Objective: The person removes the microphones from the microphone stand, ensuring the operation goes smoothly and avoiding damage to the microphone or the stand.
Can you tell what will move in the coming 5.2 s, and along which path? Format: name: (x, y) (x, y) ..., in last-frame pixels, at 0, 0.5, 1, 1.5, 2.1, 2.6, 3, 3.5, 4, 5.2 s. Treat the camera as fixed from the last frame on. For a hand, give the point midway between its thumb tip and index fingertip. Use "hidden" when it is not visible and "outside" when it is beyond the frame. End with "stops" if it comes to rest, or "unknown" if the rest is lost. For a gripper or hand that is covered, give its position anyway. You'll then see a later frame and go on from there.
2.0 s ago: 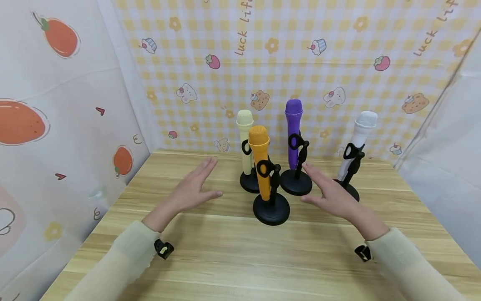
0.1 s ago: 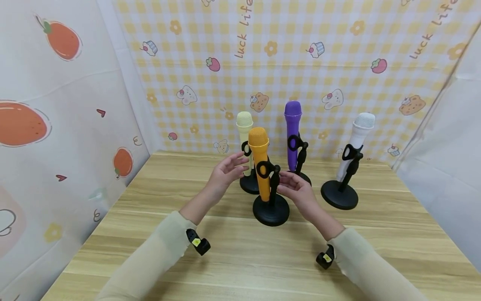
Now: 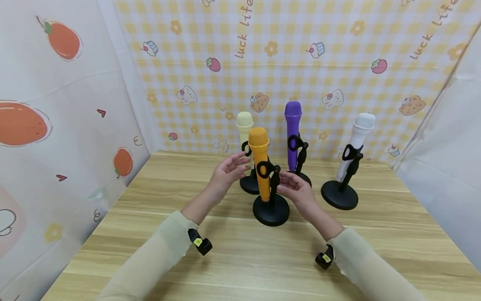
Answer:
orange microphone: (262, 163) (262, 163) (261, 164) (262, 163) (262, 164) (262, 163) (262, 163) (262, 162) (261, 161) (241, 151)
left hand: (242, 160) (250, 157) (255, 153) (259, 151) (261, 152) (261, 152) (261, 151) (260, 149) (259, 147) (235, 135)

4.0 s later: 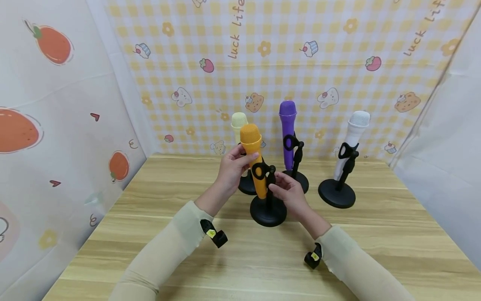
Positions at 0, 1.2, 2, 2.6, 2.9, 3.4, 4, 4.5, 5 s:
orange microphone: (256, 161) (235, 152) (233, 152) (234, 158) (233, 160) (230, 167) (222, 177) (213, 185) (202, 193)
left hand: (254, 148) (229, 136) (225, 138) (227, 143) (225, 145) (221, 148) (215, 157) (208, 163) (198, 171)

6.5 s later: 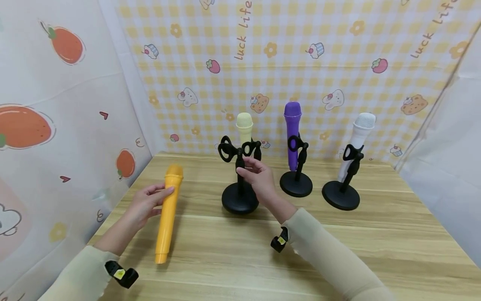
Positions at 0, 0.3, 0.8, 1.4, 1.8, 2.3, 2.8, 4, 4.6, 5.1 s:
orange microphone: (168, 212) (164, 218) (156, 226) (148, 232) (145, 236) (144, 238) (145, 239) (141, 241) stops
black microphone stand: (240, 178) (233, 178) (223, 172) (221, 171) (217, 167) (215, 167) (214, 167) (214, 170) stops
left hand: (168, 188) (165, 193) (158, 201) (150, 207) (147, 210) (148, 213) (148, 216) (142, 215) stops
right hand: (236, 164) (228, 164) (217, 158) (214, 155) (210, 152) (208, 151) (208, 152) (207, 155) stops

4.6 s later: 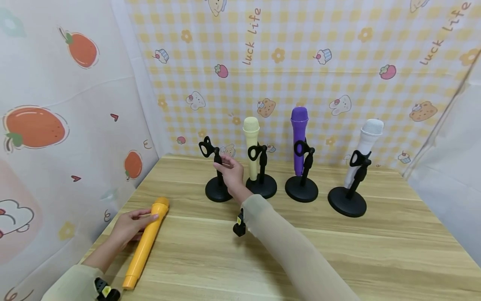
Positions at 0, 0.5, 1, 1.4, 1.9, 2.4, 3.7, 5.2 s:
left hand: (149, 215) (149, 215) (148, 215) (148, 215) (147, 214) (145, 212) (156, 193) (210, 177)
right hand: (213, 159) (213, 159) (214, 159) (214, 159) (216, 160) (220, 163) (229, 171) (257, 166)

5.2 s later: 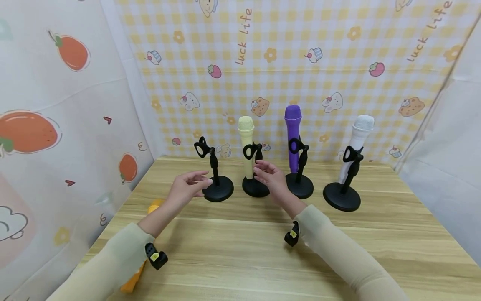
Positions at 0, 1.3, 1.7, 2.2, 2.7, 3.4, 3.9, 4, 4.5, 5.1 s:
left hand: (207, 177) (235, 148) (238, 140) (242, 136) (244, 135) (245, 134) stops
right hand: (253, 165) (261, 156) (260, 154) (257, 153) (255, 153) (255, 154) (255, 154) (255, 154) (257, 154) (258, 158)

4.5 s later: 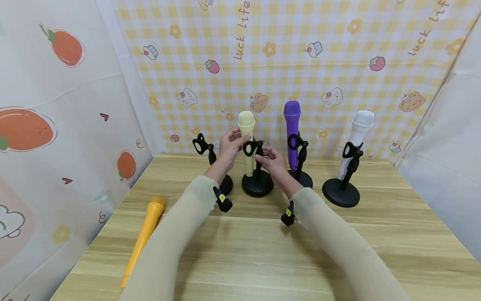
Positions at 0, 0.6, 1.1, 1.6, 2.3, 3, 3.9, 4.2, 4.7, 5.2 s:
pale yellow microphone: (248, 145) (249, 147) (251, 151) (254, 156) (257, 164) (258, 171) (257, 176) stops
black microphone stand: (259, 168) (261, 171) (263, 176) (266, 183) (269, 193) (270, 200) (269, 205) stops
left hand: (245, 131) (246, 133) (248, 137) (252, 143) (256, 152) (257, 159) (256, 164) stops
right hand: (256, 151) (257, 155) (260, 159) (264, 166) (267, 176) (268, 184) (267, 189) stops

